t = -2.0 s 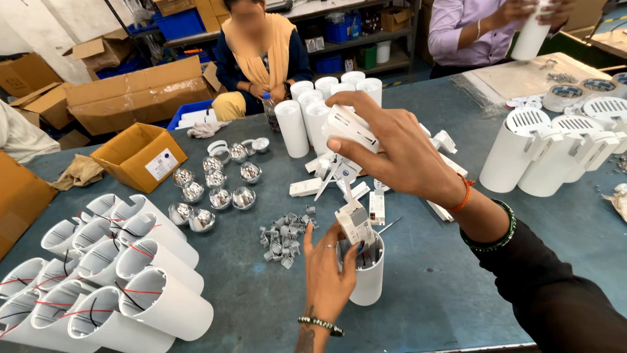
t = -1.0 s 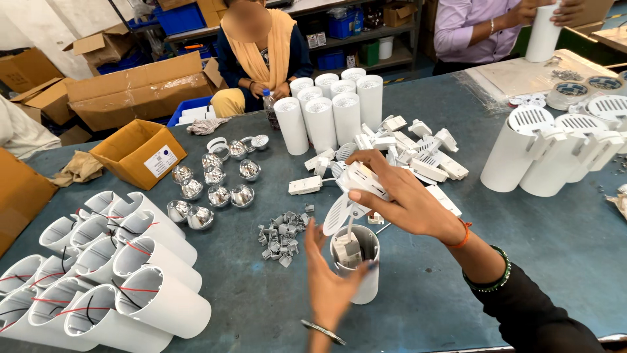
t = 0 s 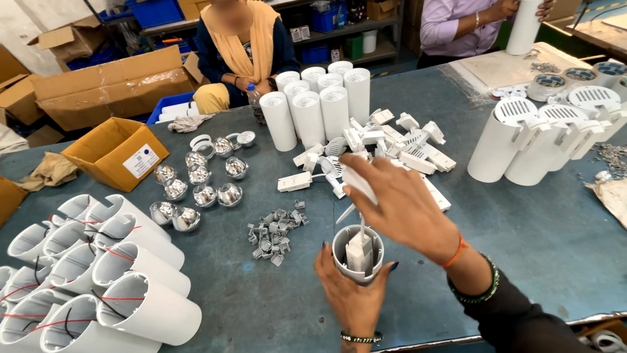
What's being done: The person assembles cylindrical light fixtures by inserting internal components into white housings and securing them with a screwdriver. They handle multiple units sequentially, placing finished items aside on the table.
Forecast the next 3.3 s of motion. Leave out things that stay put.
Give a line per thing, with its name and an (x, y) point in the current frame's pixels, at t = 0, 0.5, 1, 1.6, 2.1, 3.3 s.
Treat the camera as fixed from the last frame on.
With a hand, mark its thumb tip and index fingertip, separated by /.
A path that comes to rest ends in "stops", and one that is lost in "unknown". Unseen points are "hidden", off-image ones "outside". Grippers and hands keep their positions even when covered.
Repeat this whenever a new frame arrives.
white cylindrical housing: (359, 259) (357, 270) (357, 272) (355, 277) (353, 272) (358, 265)
white vented cap with track adapter and driver: (357, 196) (368, 203) (378, 229) (376, 262) (367, 259) (369, 264)
left hand: (390, 265)/(327, 243) (359, 260)/(329, 219) (353, 246)/(334, 212) (350, 248)/(325, 210) (335, 272)/(331, 215) (359, 266)/(366, 243)
right hand: (347, 191)/(343, 158) (362, 192)/(368, 164) (388, 252)/(405, 217) (386, 293)/(411, 261) (373, 295)/(387, 264) (355, 305)/(384, 245)

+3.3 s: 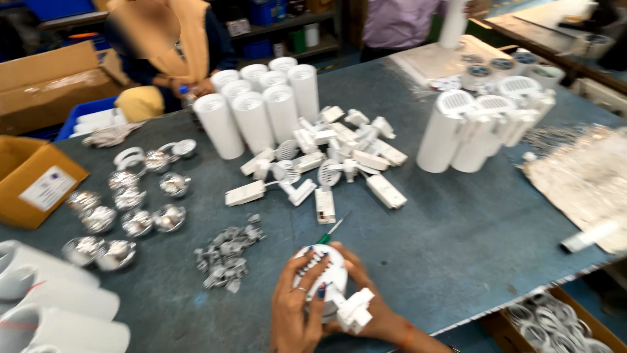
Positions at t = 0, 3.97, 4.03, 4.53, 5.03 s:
white cylindrical housing: (319, 289) (441, 108) (439, 106) hidden hidden
white vented cap with track adapter and driver: (331, 284) (460, 77) (458, 76) hidden hidden
white cylindrical housing: (64, 335) (64, 335) (64, 335) (64, 335) outside
left hand: (321, 290)/(325, 263) (372, 291)/(373, 277) (372, 289)/(373, 275) (358, 281)/(356, 263) (116, 335)/outside
right hand: (322, 329)/(344, 263) (433, 136)/(488, 107) (432, 134)/(491, 106) (434, 163)/(475, 136) unknown

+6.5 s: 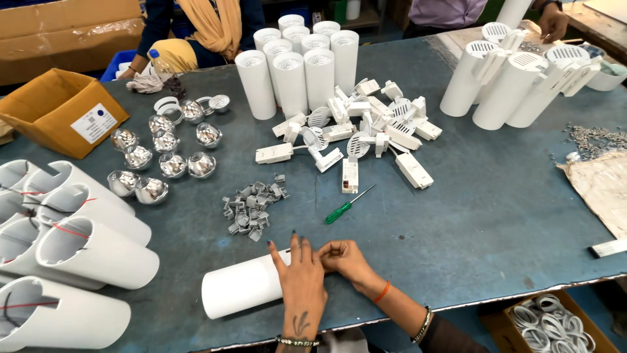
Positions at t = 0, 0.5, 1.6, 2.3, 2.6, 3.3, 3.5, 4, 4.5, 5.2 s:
white vented cap with track adapter and driver: hidden hidden (462, 114) (411, 209) (388, 224) (388, 224) (388, 224) (385, 225) (383, 222) (370, 227)
left hand: (319, 287)/(314, 253) (313, 269)/(309, 262) (315, 267)/(314, 257) (315, 275)/(307, 232) (318, 293)/(306, 252) (312, 287)/(295, 252) (317, 281)/(305, 253) (322, 271)/(317, 263) (320, 280)/(318, 277) (318, 276)/(315, 268)
right hand: (320, 260)/(317, 257) (332, 249)/(329, 247) (494, 85)/(509, 63) (379, 247)/(355, 241) (328, 273)/(319, 260) (325, 269)/(323, 264) (326, 262)/(322, 257) (329, 265)/(324, 248) (327, 274)/(315, 255) (329, 269)/(318, 258)

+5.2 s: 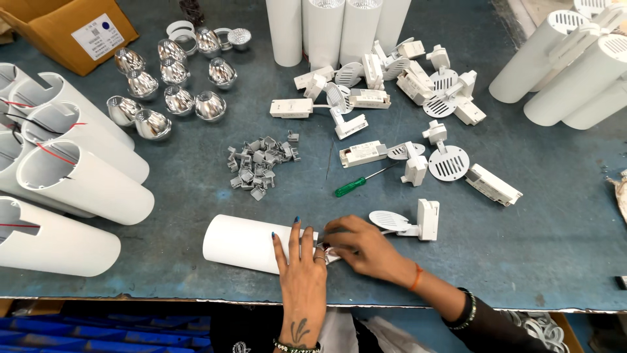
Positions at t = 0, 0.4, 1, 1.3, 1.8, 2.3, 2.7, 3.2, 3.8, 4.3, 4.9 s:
green-handled screwdriver: (361, 181) (361, 181) (354, 179) (369, 212) (369, 253) (367, 252) (390, 231) (358, 233) (344, 236) stops
right hand: (335, 258)/(325, 243) (344, 246)/(333, 240) (354, 186)/(344, 175) (362, 202)/(351, 196) (351, 265)/(333, 240) (348, 269)/(334, 246) (402, 205)/(401, 233) (363, 193)/(374, 231) (349, 197)/(364, 234) (342, 203)/(362, 235) (341, 195)/(358, 228)

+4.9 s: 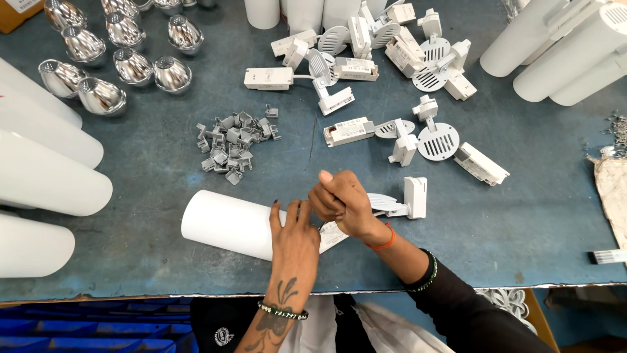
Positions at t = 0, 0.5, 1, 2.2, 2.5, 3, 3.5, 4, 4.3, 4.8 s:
white cylindrical housing: (239, 227) (245, 226) (245, 229) (248, 223) (248, 248) (246, 236) (245, 236) (246, 236) (241, 234) (241, 234)
green-handled screwdriver: (329, 216) (358, 218) (369, 230) (354, 239) (356, 234) (357, 230) (356, 230) (361, 239) stops
left hand: (314, 233)/(310, 236) (312, 239)/(312, 234) (307, 244)/(309, 235) (290, 248)/(277, 204) (316, 254)/(314, 238) (311, 231)/(308, 228) (314, 229)/(311, 227) (311, 229)/(308, 230) stops
right hand: (328, 174)/(347, 208) (367, 205)/(380, 225) (330, 239)/(319, 236) (328, 237)/(321, 236) (327, 234)/(322, 230) (330, 231)/(324, 228) (328, 231)/(323, 225) (329, 242)/(324, 220) (330, 243)/(324, 217) (333, 235)/(332, 222)

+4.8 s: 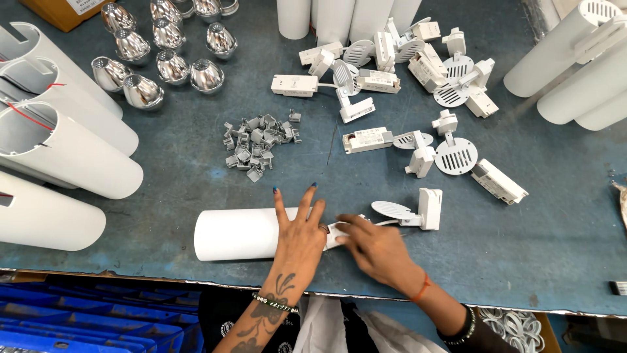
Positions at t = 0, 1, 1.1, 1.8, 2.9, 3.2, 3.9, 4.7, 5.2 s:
white cylindrical housing: (254, 233) (252, 234) (252, 234) (253, 234) (251, 244) (255, 241) (252, 243) (256, 243) (254, 253)
green-handled screwdriver: (372, 245) (338, 223) (338, 223) (337, 224) (325, 171) (339, 197) stops
small grey plastic clip: hidden hidden hidden hidden hidden (290, 120) (314, 165) (326, 227) (322, 233)
left hand: (319, 233)/(316, 236) (320, 230)/(315, 241) (320, 230)/(316, 241) (321, 231)/(316, 242) (326, 235)/(322, 207) (299, 220)/(288, 208) (304, 224)/(291, 210) (305, 262)/(310, 211) (305, 269)/(313, 226)
right hand: (342, 242)/(342, 230) (357, 186)/(364, 223) (356, 186)/(364, 223) (349, 193)/(359, 227) (309, 174)/(316, 170) (296, 148)/(292, 127) (316, 174)/(310, 157) (329, 237)/(321, 222) (327, 247)/(323, 235)

